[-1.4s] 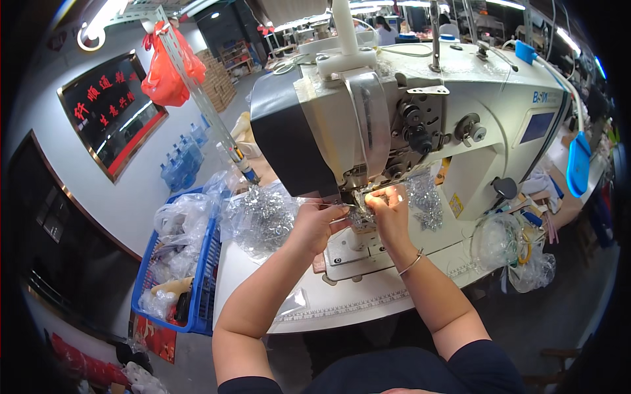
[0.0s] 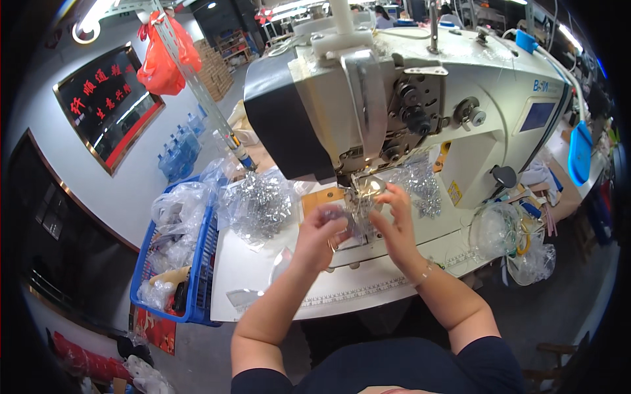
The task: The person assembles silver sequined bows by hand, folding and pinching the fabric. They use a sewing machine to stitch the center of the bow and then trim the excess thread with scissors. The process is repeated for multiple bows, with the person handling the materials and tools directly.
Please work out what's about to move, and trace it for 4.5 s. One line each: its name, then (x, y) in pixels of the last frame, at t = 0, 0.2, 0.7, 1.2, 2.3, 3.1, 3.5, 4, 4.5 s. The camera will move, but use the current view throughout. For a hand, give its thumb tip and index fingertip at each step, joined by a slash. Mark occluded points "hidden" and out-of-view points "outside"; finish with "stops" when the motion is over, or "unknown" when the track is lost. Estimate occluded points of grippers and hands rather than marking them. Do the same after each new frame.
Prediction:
silver sequined bow on clear plastic: (357, 212) (348, 255) (349, 273) (352, 279) (356, 285) (361, 283) (344, 270) (360, 283) (362, 273)
green-handled thread snips: hidden (420, 261) (379, 275) (369, 275) (380, 286) (380, 285) (428, 254) (431, 260) (431, 260)
left hand: (340, 222)/(337, 208) (333, 260)/(329, 246) (337, 277)/(331, 263) (341, 284)/(334, 271) (357, 309)/(362, 306) (361, 305)/(365, 304) (333, 273)/(330, 261) (364, 325)/(345, 282) (352, 285)/(343, 258)
right hand: (374, 220)/(380, 205) (416, 270)/(420, 249) (390, 277)/(391, 262) (374, 280)/(378, 268) (386, 291)/(389, 282) (384, 288)/(389, 280) (427, 252)/(431, 247) (367, 294)/(366, 271) (383, 267)/(379, 258)

